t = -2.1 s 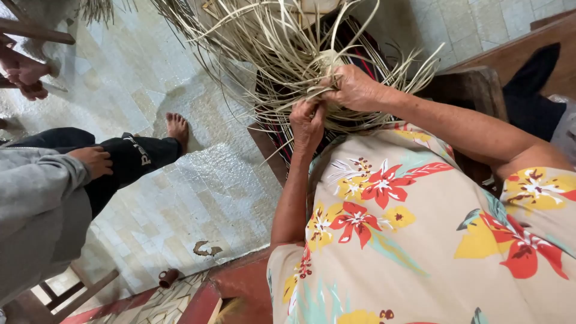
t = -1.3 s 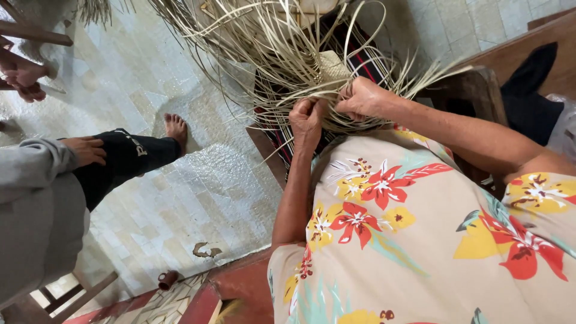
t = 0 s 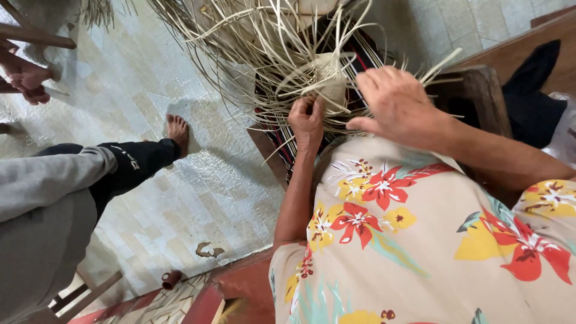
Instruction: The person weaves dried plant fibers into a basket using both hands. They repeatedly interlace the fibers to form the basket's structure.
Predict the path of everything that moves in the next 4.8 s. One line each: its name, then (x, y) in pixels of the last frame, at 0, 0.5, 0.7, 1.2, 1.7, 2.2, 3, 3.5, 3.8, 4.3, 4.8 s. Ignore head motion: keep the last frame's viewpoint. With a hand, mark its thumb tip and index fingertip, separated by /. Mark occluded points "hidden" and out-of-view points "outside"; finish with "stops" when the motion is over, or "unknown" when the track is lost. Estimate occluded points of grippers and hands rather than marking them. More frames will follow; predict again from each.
left hand: (316, 95)/(318, 102) (316, 97)/(316, 96) (286, 89)/(283, 84) (266, 105)/(258, 107) (322, 100)/(315, 106) (325, 96)/(318, 97) (323, 95)/(323, 98) (325, 98)/(322, 118) (378, 147)/(380, 137) (311, 101)/(313, 105) (311, 106)/(313, 104)
right hand: (352, 125)/(364, 88) (355, 123)/(355, 121) (360, 126)/(361, 128) (354, 122)/(357, 123) (346, 113)/(364, 117) (352, 120)/(353, 120) (318, 88)/(325, 87) (304, 190)/(306, 181) (329, 81)/(322, 77) (327, 106)/(332, 105) (316, 106)/(319, 107)

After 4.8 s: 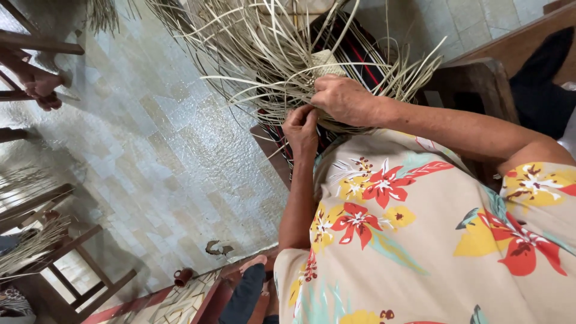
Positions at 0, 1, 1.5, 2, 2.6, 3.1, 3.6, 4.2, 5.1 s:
left hand: (313, 106)/(315, 104) (315, 100)/(318, 98) (320, 96)/(322, 97) (321, 98)/(321, 94) (321, 97)/(321, 93) (318, 100)/(319, 104) (317, 97)/(321, 97) (318, 98)/(325, 102) (320, 98)/(324, 102)
right hand: (318, 105)/(321, 106) (316, 104)/(316, 105) (330, 105)/(334, 106) (331, 109)/(333, 104) (334, 104)/(335, 100) (299, 94)/(299, 99) (320, 97)/(315, 88) (326, 105)/(333, 95) (338, 111)/(339, 108)

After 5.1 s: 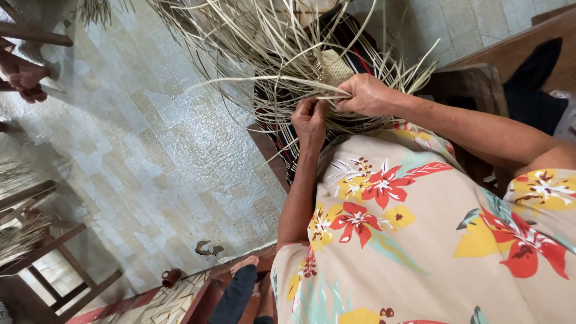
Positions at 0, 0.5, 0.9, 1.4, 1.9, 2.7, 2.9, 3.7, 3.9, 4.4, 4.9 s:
left hand: (320, 98)/(323, 101) (323, 99)/(321, 103) (313, 96)/(317, 91) (320, 95)/(322, 99) (320, 93)/(320, 105) (322, 95)/(322, 92) (324, 99)/(323, 102) (322, 93)/(326, 96) (319, 91)/(322, 90) (228, 80)/(223, 82) (320, 95)/(320, 109)
right hand: (337, 110)/(338, 108) (311, 93)/(312, 93) (330, 107)/(334, 102) (340, 101)/(346, 105) (329, 98)/(324, 101) (319, 90)/(328, 92) (320, 85)/(323, 87) (342, 112)/(338, 106) (357, 115)/(358, 115) (355, 119)/(357, 120) (350, 123)/(350, 121)

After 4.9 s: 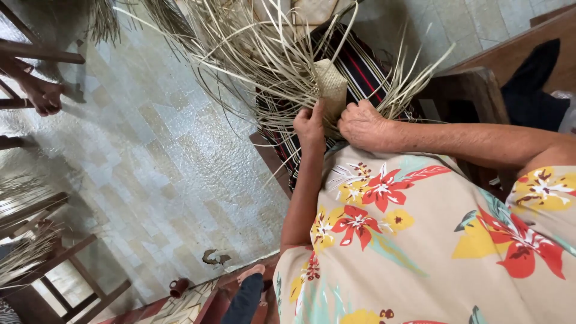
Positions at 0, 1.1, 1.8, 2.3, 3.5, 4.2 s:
left hand: (318, 102)/(319, 116) (323, 100)/(318, 103) (318, 103)/(324, 114) (353, 131)/(347, 121) (312, 112)/(314, 114) (310, 103)/(308, 100)
right hand: (349, 129)/(349, 126) (326, 96)/(324, 98) (302, 169)/(300, 167) (326, 105)/(337, 108) (324, 110)/(329, 110) (303, 108)/(307, 102)

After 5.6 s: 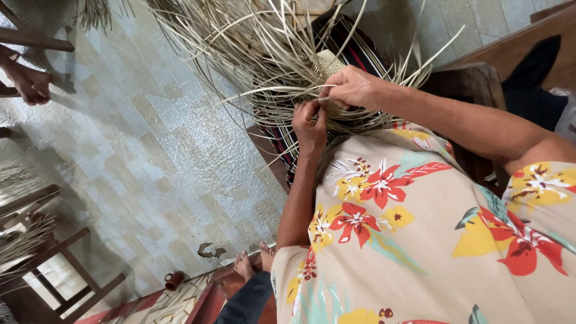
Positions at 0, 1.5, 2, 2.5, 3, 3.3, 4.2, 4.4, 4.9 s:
left hand: (323, 101)/(324, 101) (317, 96)/(322, 103) (318, 97)/(321, 101) (322, 100)/(322, 99) (326, 92)/(317, 118) (322, 94)/(323, 106) (319, 94)/(322, 105) (321, 93)/(323, 102) (318, 94)/(320, 99)
right hand: (334, 98)/(325, 101) (335, 106)/(338, 106) (337, 106)/(332, 106) (316, 93)/(320, 94) (323, 117)/(329, 108) (336, 104)/(340, 101) (320, 97)/(317, 90) (321, 92)/(319, 88) (347, 102)/(348, 61)

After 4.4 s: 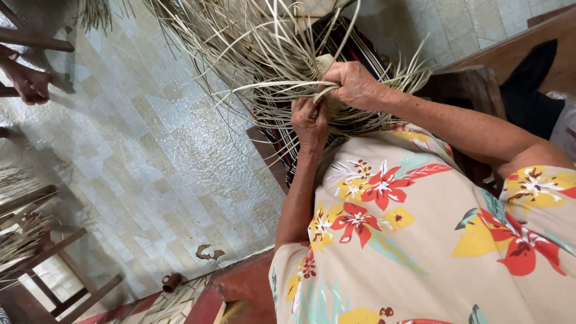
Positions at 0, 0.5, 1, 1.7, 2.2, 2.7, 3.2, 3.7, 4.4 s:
left hand: (321, 95)/(323, 104) (318, 96)/(319, 102) (313, 94)/(313, 91) (317, 99)/(319, 104) (320, 91)/(316, 108) (321, 92)/(318, 99) (318, 93)/(317, 108) (305, 107)/(309, 115) (317, 108)/(318, 110)
right hand: (321, 94)/(319, 91) (347, 104)/(348, 64) (359, 123)/(359, 123) (350, 121)/(349, 122) (386, 114)/(383, 112) (323, 91)/(319, 92) (320, 95)/(327, 98) (314, 101)/(307, 102) (329, 107)/(333, 108)

